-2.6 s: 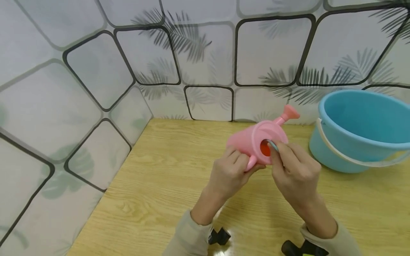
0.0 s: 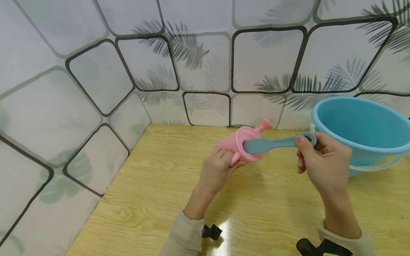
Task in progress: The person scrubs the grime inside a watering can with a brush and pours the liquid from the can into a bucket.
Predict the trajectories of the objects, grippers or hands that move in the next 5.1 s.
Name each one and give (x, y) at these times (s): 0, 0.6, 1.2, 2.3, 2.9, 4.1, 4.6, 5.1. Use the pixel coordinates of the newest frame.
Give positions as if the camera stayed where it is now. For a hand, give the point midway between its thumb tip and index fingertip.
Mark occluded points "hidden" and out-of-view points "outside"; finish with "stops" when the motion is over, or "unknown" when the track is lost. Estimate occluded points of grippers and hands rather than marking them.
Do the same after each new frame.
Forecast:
pink watering can: (242, 145) (240, 146) (237, 142) (229, 140) (230, 139) (217, 135) stops
blue scrub brush: (273, 144) (276, 144) (269, 142) (260, 150) (263, 146) (274, 142) (280, 152) (278, 153)
left hand: (237, 165) (236, 164) (231, 163) (227, 159) (225, 158) (215, 149) stops
right hand: (297, 141) (301, 143) (288, 144) (275, 155) (282, 152) (275, 155) (282, 163) (281, 166)

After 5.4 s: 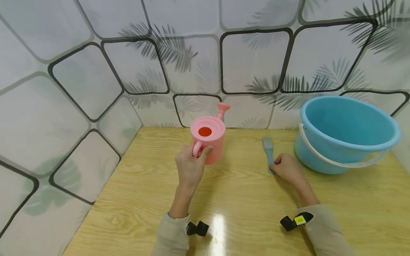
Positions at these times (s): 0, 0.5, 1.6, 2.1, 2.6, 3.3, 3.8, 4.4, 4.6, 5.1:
pink watering can: (208, 139) (218, 138) (266, 109) (291, 104) (296, 98) (299, 97) (302, 96) (302, 95) (303, 95) (307, 94)
blue bucket with white handle: (347, 134) (347, 134) (347, 134) (342, 134) (340, 136) (336, 139) stops
left hand: (207, 152) (215, 152) (259, 122) (282, 119) (290, 114) (298, 110) (299, 109) stops
right hand: (273, 166) (273, 165) (356, 130) (390, 129) unknown

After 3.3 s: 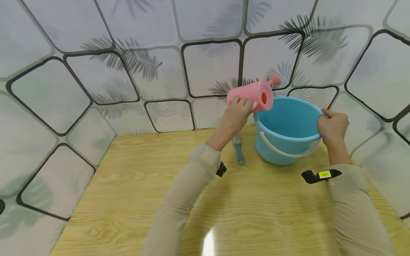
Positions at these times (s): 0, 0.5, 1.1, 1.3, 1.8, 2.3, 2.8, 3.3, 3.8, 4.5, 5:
pink watering can: (251, 97) (254, 96) (253, 95) (254, 95) (257, 94) (260, 94) (264, 93) (268, 92) (271, 90) (275, 88) (277, 87)
left hand: (252, 108) (253, 107) (255, 106) (255, 107) (255, 106) (256, 106) (260, 105) (264, 105) (266, 104) (271, 104) (272, 102)

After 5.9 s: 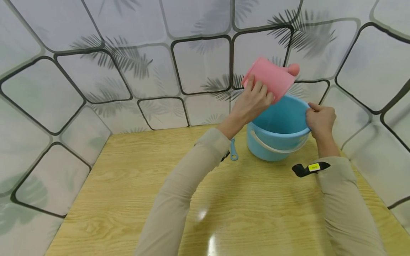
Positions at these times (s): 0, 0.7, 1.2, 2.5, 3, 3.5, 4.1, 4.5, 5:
pink watering can: (269, 81) (271, 82) (274, 89) (281, 92) (284, 93) (282, 91) (278, 88) (276, 89) (277, 92)
left hand: (265, 96) (264, 99) (265, 105) (266, 105) (266, 105) (265, 103) (265, 103) (264, 106) (264, 107)

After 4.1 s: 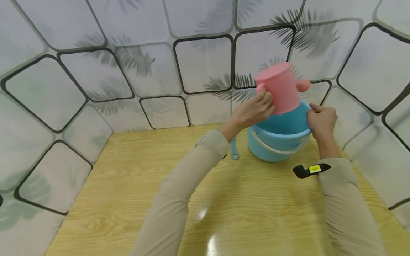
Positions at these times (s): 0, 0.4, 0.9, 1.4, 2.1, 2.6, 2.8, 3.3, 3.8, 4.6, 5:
pink watering can: (279, 88) (277, 89) (278, 92) (280, 95) (267, 93) (258, 92) (256, 92) (244, 93) (231, 99) (220, 114) (212, 118)
left hand: (265, 104) (264, 106) (265, 107) (270, 112) (265, 110) (257, 106) (255, 106) (246, 107) (234, 113) (222, 125) (213, 128)
right hand: (312, 106) (312, 106) (311, 106) (310, 106) (310, 107) (310, 107) (310, 107) (310, 106) (311, 107) (315, 100) (305, 97)

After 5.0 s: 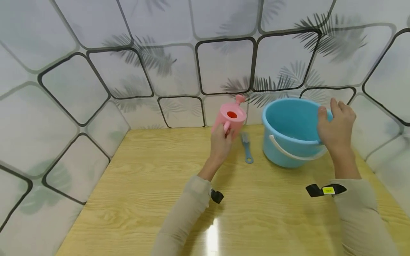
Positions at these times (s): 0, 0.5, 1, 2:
pink watering can: (230, 119) (208, 124) (189, 132) (173, 139)
left hand: (231, 130) (208, 133) (190, 139) (173, 144)
right hand: (329, 103) (299, 103) (271, 111) (231, 135)

